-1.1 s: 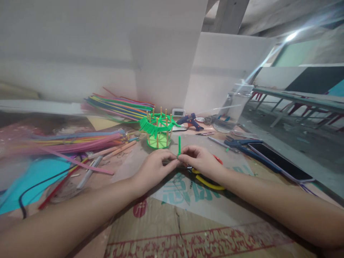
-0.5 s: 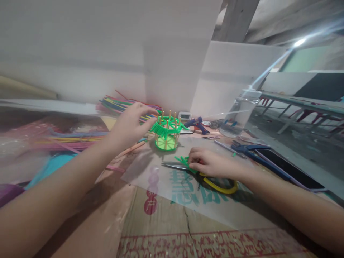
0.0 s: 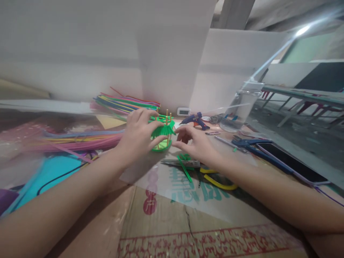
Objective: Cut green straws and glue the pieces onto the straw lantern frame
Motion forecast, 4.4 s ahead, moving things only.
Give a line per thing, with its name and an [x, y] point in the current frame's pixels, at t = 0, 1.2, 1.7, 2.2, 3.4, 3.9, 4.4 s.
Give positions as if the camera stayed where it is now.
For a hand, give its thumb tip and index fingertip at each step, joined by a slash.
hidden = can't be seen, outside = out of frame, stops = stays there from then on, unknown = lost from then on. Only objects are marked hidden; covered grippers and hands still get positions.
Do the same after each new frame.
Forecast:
green straw lantern frame: [162, 133] [165, 134] [165, 133] [160, 133] [168, 129] [173, 130] [172, 130]
left hand: [166, 135]/[162, 127] [169, 137]/[166, 128] [169, 141]/[167, 124] unknown
right hand: [172, 141]/[174, 135] [176, 139]/[174, 137] [177, 139]/[175, 137] [176, 146]/[172, 143] [186, 135]/[184, 133] [184, 134]/[183, 140] [182, 141]/[180, 145]

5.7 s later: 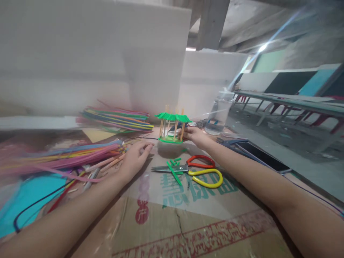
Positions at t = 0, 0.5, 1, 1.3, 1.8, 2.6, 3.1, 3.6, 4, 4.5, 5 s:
green straw lantern frame: [172, 126] [168, 134] [160, 138] stops
short green straw: [175, 174] [175, 174] [175, 174] [175, 174] [175, 174] [178, 153] [175, 148] [176, 150] [175, 152] [177, 152] [177, 149]
left hand: [152, 146]/[154, 147] [151, 146]/[150, 146] [152, 150]/[153, 152] [142, 146]/[142, 145] [168, 168]/[173, 168] [173, 162]/[172, 163] [178, 155]/[177, 160] [178, 161]/[176, 165] [178, 160]/[176, 165] [181, 163]/[177, 167] [179, 160]/[177, 163]

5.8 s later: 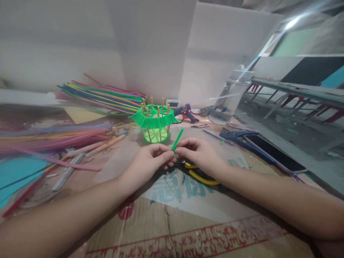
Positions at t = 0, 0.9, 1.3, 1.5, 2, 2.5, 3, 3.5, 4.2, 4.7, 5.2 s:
bunch of long green straws: hidden hidden hidden hidden hidden hidden [107, 94] [101, 75] [110, 93] outside [75, 73]
left hand: [176, 153]/[174, 156] [179, 158]/[179, 158] [178, 161]/[173, 163] [178, 161]/[172, 164] [179, 159]/[175, 163] [178, 160]/[172, 171] [118, 117]/[120, 116] [111, 76]/[109, 77] [120, 94]/[119, 94] outside unknown

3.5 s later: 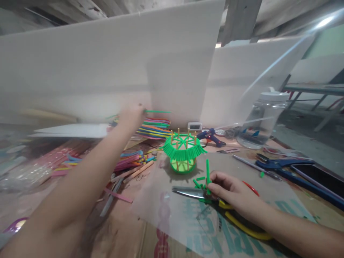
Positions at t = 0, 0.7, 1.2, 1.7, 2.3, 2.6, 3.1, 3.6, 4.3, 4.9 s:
bunch of long green straws: [137, 112] [140, 122] [118, 79] [129, 128] [143, 193] stops
left hand: [145, 113]/[143, 113] [148, 122]/[148, 122] [131, 76]/[128, 73] unknown
right hand: [205, 185]/[209, 188] [203, 186]/[208, 191] [203, 187]/[207, 191] [203, 188]/[205, 191] [211, 186]/[213, 187] [208, 192]/[211, 191] [209, 194]/[212, 192] [211, 193]/[214, 194] [210, 193]/[215, 193] [211, 194]/[214, 196]

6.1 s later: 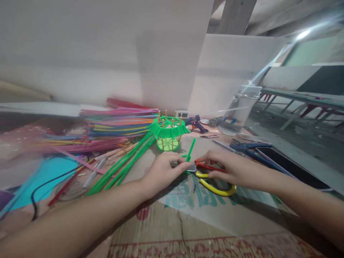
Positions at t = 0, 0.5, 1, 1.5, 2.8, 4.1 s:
short green straw: [191, 150] [189, 142] [189, 136] [193, 146] [195, 150] [178, 157]
red and yellow handled scissors: [198, 172] [200, 170] [221, 160] [221, 171] [219, 175] [204, 183]
left hand: [191, 164]/[186, 170] [188, 159]/[183, 167] [184, 152]/[179, 159] [190, 164]/[181, 173] [192, 171]/[189, 174] [182, 161]/[178, 167]
right hand: [207, 174]/[198, 165] [221, 177]/[196, 162] [218, 177]/[209, 158] [217, 187]/[204, 164] [213, 195]/[202, 172] [202, 170]/[194, 168]

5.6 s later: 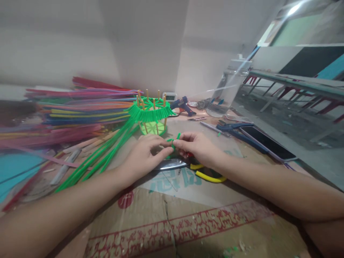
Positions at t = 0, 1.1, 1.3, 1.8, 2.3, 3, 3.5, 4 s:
left hand: [171, 149]/[171, 149] [172, 151]/[171, 158] [172, 151]/[172, 158] [174, 155]/[172, 156] [174, 156]/[173, 158] [175, 157]/[172, 157] [172, 151]/[171, 156] [174, 156]/[174, 159]
right hand: [170, 142]/[178, 147] [170, 145]/[170, 148] [170, 146]/[173, 149] [169, 143]/[176, 148] [169, 147]/[175, 150] [169, 146]/[177, 152] [170, 148]/[171, 150] [170, 148]/[169, 149]

